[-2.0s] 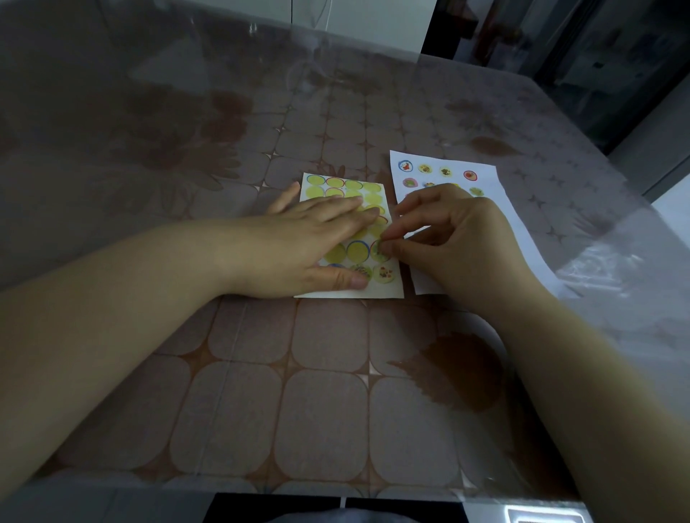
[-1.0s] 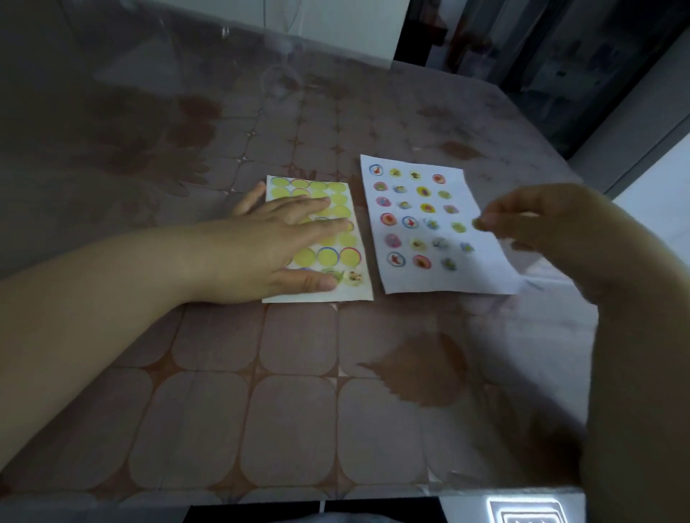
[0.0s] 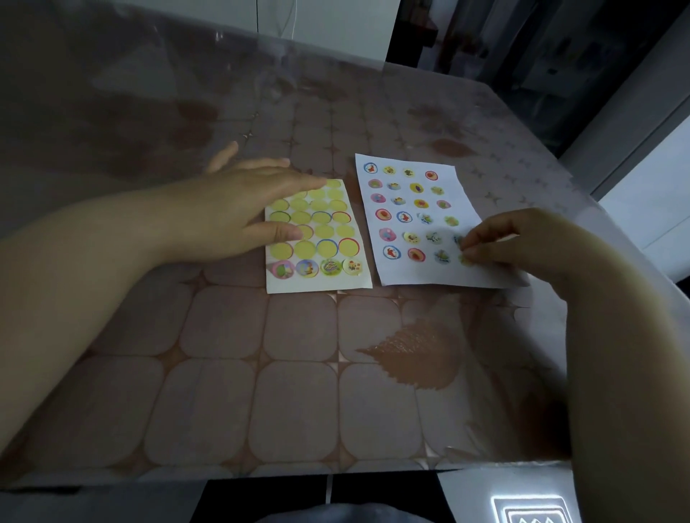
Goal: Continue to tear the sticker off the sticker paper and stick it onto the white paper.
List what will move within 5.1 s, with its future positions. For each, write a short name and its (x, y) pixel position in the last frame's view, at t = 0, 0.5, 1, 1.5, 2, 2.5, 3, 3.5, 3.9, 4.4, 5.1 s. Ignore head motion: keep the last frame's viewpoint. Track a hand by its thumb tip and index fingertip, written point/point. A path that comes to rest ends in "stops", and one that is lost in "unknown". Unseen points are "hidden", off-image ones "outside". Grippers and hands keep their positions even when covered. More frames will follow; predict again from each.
round pink sticker: (281, 270) (281, 270) (279, 266) (289, 239) (395, 271) stops
round blue sticker: (306, 269) (306, 269) (306, 269) (306, 269) (306, 269) (306, 269) (306, 269) (303, 264) (305, 263) (354, 213) (424, 266)
left hand: (311, 237)/(332, 174) (293, 244)/(313, 216) (283, 259)/(315, 202) (283, 271)/(323, 210) (291, 265)/(321, 203) (300, 271)/(333, 208) (298, 278)/(330, 206) (297, 282)/(324, 212) (297, 281)/(324, 214) (300, 282)/(324, 217) (296, 276)/(326, 212)
right hand: (460, 254)/(459, 245) (312, 248)/(305, 241) (279, 261)/(279, 261) (288, 235)/(287, 237) (383, 266)/(393, 267) (381, 278)/(419, 254) (324, 245)/(317, 242) (299, 271)/(292, 247) (302, 251)/(295, 253) (355, 205)/(353, 213) (419, 259)/(422, 260)

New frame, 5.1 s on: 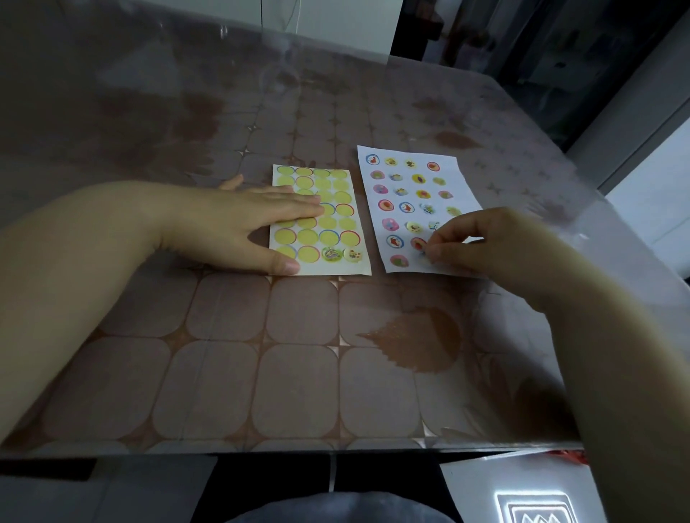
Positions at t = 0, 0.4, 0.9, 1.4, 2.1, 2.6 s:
round green sticker: (333, 254) (333, 254) (333, 254) (330, 254) (342, 233) (460, 248)
right hand: (421, 249)/(424, 250) (414, 259)/(426, 240) (408, 243)/(399, 243) (321, 260)/(314, 242) (341, 226)/(337, 235) (462, 245)/(464, 251)

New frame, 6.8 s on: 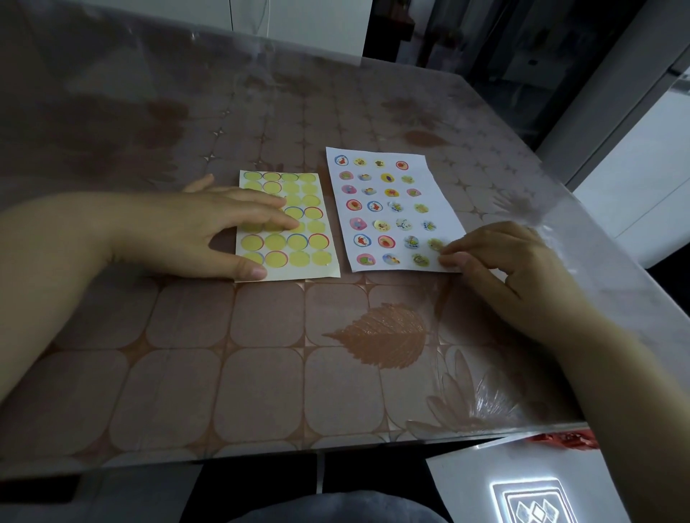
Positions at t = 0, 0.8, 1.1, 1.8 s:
white paper sheet: (392, 209) (392, 209) (390, 206) (391, 251)
sticker sheet with yellow circles: (287, 224) (287, 224) (287, 224) (273, 241)
left hand: (265, 273)/(293, 220) (270, 269)/(295, 224) (275, 265)/(301, 225) (277, 277)/(308, 256)
right hand: (459, 251)/(438, 256) (423, 262)/(406, 234) (439, 252)/(426, 217) (446, 323)/(417, 285)

